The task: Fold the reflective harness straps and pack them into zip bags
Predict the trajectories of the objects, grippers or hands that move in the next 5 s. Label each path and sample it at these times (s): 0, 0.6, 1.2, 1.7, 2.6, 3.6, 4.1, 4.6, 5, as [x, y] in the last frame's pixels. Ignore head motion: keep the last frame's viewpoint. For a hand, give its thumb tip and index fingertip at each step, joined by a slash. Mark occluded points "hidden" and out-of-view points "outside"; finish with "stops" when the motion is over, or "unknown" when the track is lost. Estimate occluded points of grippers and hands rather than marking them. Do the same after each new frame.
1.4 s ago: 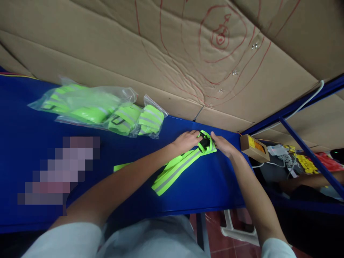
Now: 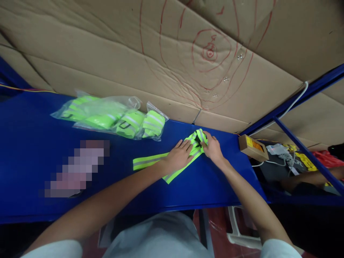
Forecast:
neon reflective harness strap: [189, 149] [187, 151] [190, 151] [191, 151] [180, 153] [180, 156] [181, 154] [180, 157] [181, 158]
left hand: [194, 156]/[194, 146] [191, 155]/[192, 142] [193, 155]/[192, 146] [191, 159]/[190, 151] [179, 171]/[180, 160] [180, 175]/[175, 171] [175, 149]/[173, 152] [170, 179]/[173, 163] [169, 177]/[181, 170]
right hand: [202, 143]/[201, 133] [193, 153]/[189, 147] [193, 148]/[197, 145] [190, 140]/[192, 143] [185, 156]/[180, 147] [181, 156]/[182, 146] [182, 156]/[184, 151] [181, 157]/[178, 148] [187, 154]/[179, 148]

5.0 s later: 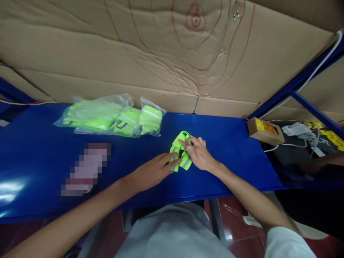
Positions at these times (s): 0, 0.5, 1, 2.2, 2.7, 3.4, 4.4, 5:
neon reflective harness strap: [181, 150] [186, 151] [184, 151] [182, 148] [181, 151] [177, 159] [188, 155] [200, 139]
left hand: [171, 170]/[183, 162] [186, 136]/[189, 130] [182, 133]/[184, 133] [180, 137]/[182, 140] [182, 140]/[183, 140] [180, 156]/[180, 147] [184, 147]/[179, 134] [126, 107]/[109, 95]
right hand: [186, 147]/[179, 140] [184, 168]/[180, 149] [185, 174]/[182, 157] [186, 140]/[181, 137] [187, 142]/[186, 140] [182, 155]/[179, 147] [185, 142]/[186, 146] [201, 127]/[199, 134]

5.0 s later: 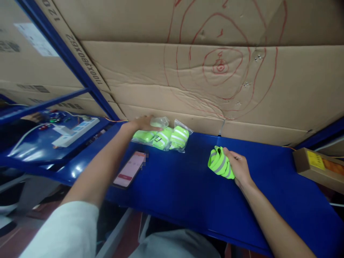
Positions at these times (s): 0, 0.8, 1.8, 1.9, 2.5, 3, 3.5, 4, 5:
neon reflective harness strap: [221, 163] [224, 163] [215, 172] [215, 170] [212, 173] [213, 174] [201, 167] [199, 165] [184, 176]
clear zip bag: [153, 123] [202, 163] [187, 171] [187, 171] [187, 171] [188, 169] [188, 170] [188, 168] [190, 174]
left hand: [163, 127]/[155, 118] [207, 178]/[202, 149] [212, 185]/[209, 157] [212, 185]/[209, 156] [210, 184]/[211, 160] [211, 182]/[215, 159] [210, 174]/[224, 166] [205, 169]/[217, 156] [205, 171]/[205, 152]
right hand: [223, 150]/[221, 157] [226, 149]/[228, 160] [215, 157]/[218, 165] [215, 157]/[218, 165] [212, 161]/[215, 168] [213, 163]/[215, 169] [217, 163]/[217, 156] [210, 166]/[213, 157] [203, 176]/[198, 172]

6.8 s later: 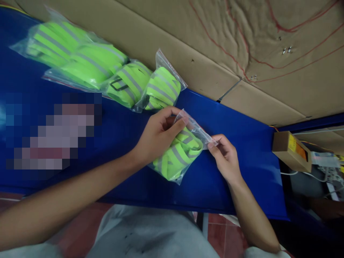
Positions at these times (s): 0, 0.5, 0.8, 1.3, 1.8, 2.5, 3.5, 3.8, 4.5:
neon reflective harness strap: [176, 154] [179, 159] [179, 161] [180, 163] [182, 169] [184, 178] stops
clear zip bag: [179, 148] [181, 155] [181, 157] [181, 158] [183, 165] [186, 174] [186, 174] [186, 175] [184, 176]
left hand: [193, 120]/[189, 121] [195, 124]/[189, 127] [196, 126]/[191, 129] [196, 127]/[190, 129] [198, 134]/[194, 135] [200, 142]/[198, 145] [202, 143]/[201, 147] [202, 144]/[200, 148] [199, 140]/[199, 146]
right hand: [209, 143]/[209, 145] [206, 142]/[206, 145] [207, 143]/[207, 147] [206, 145]/[209, 149] [205, 147]/[206, 149] [204, 148]/[207, 154] [207, 147]/[203, 151] [206, 147]/[203, 152] [200, 150]/[202, 152]

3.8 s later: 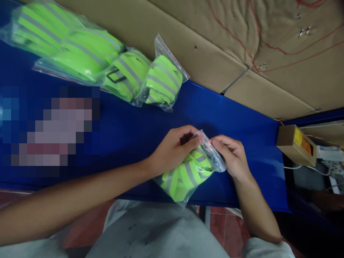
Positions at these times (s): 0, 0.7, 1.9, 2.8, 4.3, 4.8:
neon reflective harness strap: [187, 176] [186, 175] [184, 176] [185, 177] [182, 155] [182, 154]
clear zip bag: [190, 171] [187, 172] [184, 175] [185, 175] [184, 150] [183, 150]
left hand: [206, 139]/[204, 143] [204, 135]/[203, 141] [196, 138]/[198, 141] [198, 142]/[199, 143] [188, 115]/[195, 115] [189, 114]/[192, 119]
right hand: [211, 142]/[207, 147] [204, 145]/[206, 147] [202, 146]/[203, 148] [201, 146]/[201, 148] [209, 137]/[209, 138] [208, 139]/[209, 137]

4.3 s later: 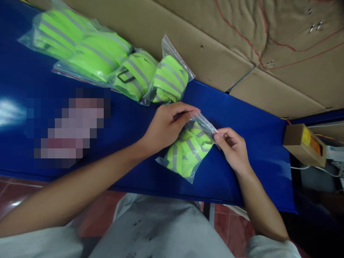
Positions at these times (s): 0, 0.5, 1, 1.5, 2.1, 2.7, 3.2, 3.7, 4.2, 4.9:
neon reflective harness strap: [188, 152] [188, 152] [186, 158] [189, 162] [189, 149] [207, 128] [202, 99] stops
clear zip bag: [189, 147] [189, 147] [187, 154] [190, 158] [191, 145] [210, 123] [204, 97] [203, 95] [201, 99] [201, 99]
bagged neon reflective harness: [98, 57] [98, 57] [98, 57] [98, 57] [98, 57] [98, 57] [98, 57] [98, 57] [104, 59] [131, 59]
left hand: [195, 112]/[200, 113] [195, 112]/[198, 117] [203, 127]/[201, 129] [207, 131]/[207, 134] [195, 106]/[207, 114] [195, 109]/[191, 87] [209, 148]/[219, 136] [208, 153]/[217, 144] [125, 50]/[126, 45] [121, 48]/[111, 36]
right hand: [214, 135]/[214, 136] [214, 136]/[214, 135] [212, 140]/[211, 138] [211, 141]/[211, 143] [221, 135]/[215, 125] [221, 133]/[215, 127] [213, 101]/[213, 98] [212, 108]/[217, 98] [227, 132]/[226, 124] [216, 142]/[212, 132]

